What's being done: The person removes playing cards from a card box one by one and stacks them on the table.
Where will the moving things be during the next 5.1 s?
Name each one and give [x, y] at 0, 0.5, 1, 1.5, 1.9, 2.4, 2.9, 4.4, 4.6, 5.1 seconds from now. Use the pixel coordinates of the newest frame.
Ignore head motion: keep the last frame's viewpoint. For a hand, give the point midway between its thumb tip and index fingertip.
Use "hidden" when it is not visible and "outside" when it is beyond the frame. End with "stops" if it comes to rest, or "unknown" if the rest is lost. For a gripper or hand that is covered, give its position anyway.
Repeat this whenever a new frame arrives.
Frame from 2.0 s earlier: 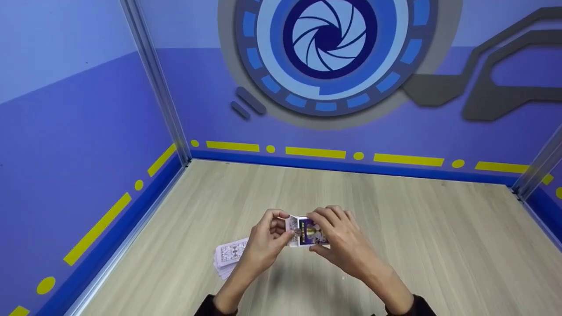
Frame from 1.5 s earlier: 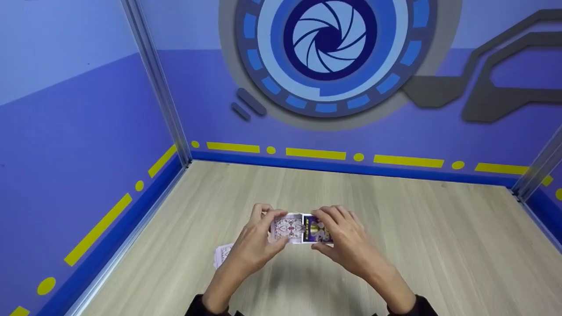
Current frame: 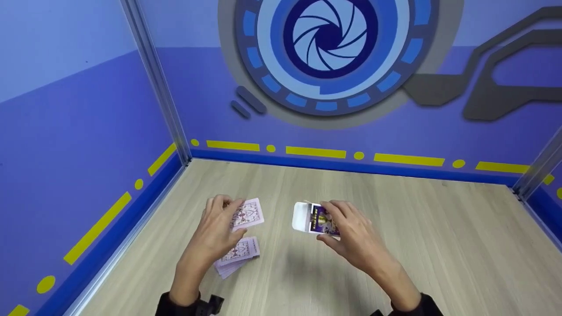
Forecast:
purple playing card box: [325, 220] [325, 222] [324, 223] [324, 224] [324, 223] [324, 225] [324, 224] [314, 233] stops
pink-backed playing card: [244, 214] [236, 230] [236, 241] [237, 249] [239, 250] [243, 249] [231, 251] stops
left hand: [248, 217] [242, 235] [241, 246] [238, 252] [239, 256] [248, 255] [249, 251] [297, 232] [297, 233] [294, 228]
right hand: [322, 225] [322, 225] [321, 227] [321, 228] [321, 228] [320, 228] [320, 229] [310, 238] stops

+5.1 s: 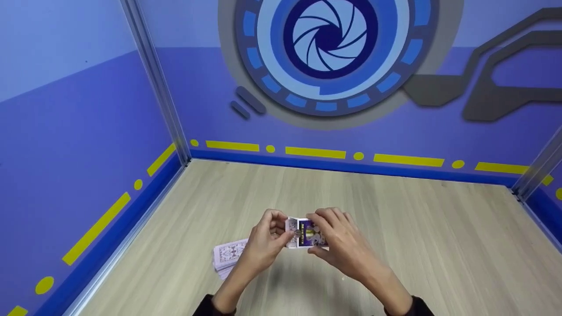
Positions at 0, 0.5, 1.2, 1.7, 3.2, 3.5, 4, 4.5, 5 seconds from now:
purple playing card box: [314, 233] [317, 231] [317, 232] [324, 222] stops
pink-backed playing card: [294, 232] [291, 229] [286, 233] [261, 212] [233, 250] [238, 253] [245, 251] [247, 249] [230, 253]
left hand: [294, 228] [292, 227] [289, 235] [254, 218] [229, 254] [230, 258] [250, 255] [248, 253] [252, 237]
right hand: [311, 237] [313, 235] [313, 236] [322, 227] stops

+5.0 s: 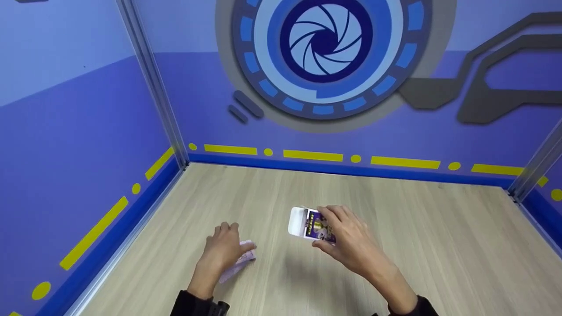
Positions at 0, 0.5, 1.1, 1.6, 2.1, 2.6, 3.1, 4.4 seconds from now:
purple playing card box: [321, 226] [319, 225] [313, 232] [310, 237] [314, 233] [318, 228] [314, 233] [323, 221]
pink-backed playing card: hidden hidden hidden hidden [286, 231] [280, 226] [277, 232] [229, 227]
left hand: [250, 240] [275, 223] [294, 233] [295, 235] [290, 228] [281, 225] [288, 237] [241, 232]
right hand: [318, 230] [317, 229] [310, 236] [306, 241] [310, 237] [314, 233] [311, 236] [320, 225]

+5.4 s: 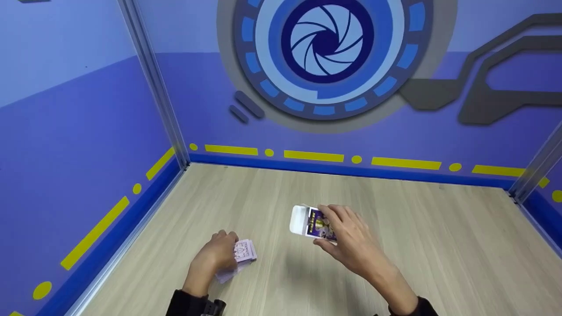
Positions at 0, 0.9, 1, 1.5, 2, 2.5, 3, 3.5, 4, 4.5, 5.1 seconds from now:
purple playing card box: [323, 224] [321, 225] [321, 225] [322, 224] [322, 223] [317, 228] [316, 231] [314, 235] [312, 236] [317, 231] [317, 232]
left hand: [239, 258] [237, 261] [237, 261] [243, 242] [262, 221] [289, 228] [297, 234] [296, 235] [295, 237] [290, 230] [291, 235]
right hand: [319, 228] [318, 229] [318, 229] [318, 229] [319, 227] [316, 232] [314, 237] [311, 239] [310, 240] [313, 236] [314, 237]

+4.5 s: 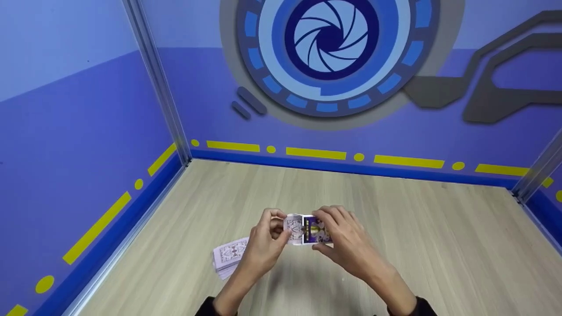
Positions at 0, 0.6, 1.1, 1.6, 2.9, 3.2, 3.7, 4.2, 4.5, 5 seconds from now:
purple playing card box: [319, 229] [319, 230] [322, 226] [327, 220] [325, 221] stops
pink-backed playing card: [295, 229] [289, 230] [285, 227] [253, 214] [244, 246] [246, 248] [247, 249] [250, 247] [237, 251] [237, 251]
left hand: [292, 227] [293, 233] [289, 229] [253, 217] [240, 251] [239, 254] [242, 257] [247, 256] [248, 252] [257, 224]
right hand: [315, 234] [316, 235] [319, 231] [325, 222] [322, 224] stops

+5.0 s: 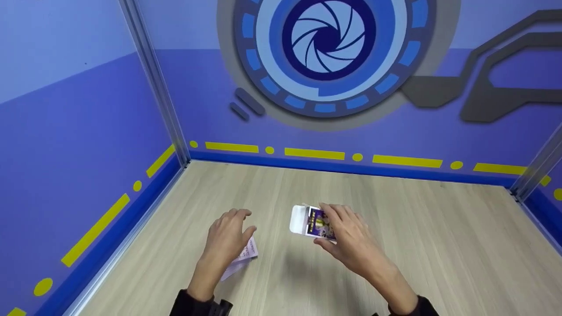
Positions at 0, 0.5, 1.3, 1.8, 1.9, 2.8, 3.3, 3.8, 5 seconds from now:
purple playing card box: [323, 224] [321, 225] [314, 233] [313, 234] [313, 235] [318, 229] [318, 231] [322, 222] [323, 222]
pink-backed playing card: hidden hidden hidden hidden [291, 235] [288, 228] [286, 231] [256, 214] [231, 237]
left hand: [256, 225] [284, 227] [297, 233] [295, 234] [295, 233] [291, 229] [291, 235] [260, 218] [235, 243]
right hand: [320, 227] [319, 229] [311, 237] [310, 239] [310, 238] [315, 233] [315, 234] [320, 227] [321, 226]

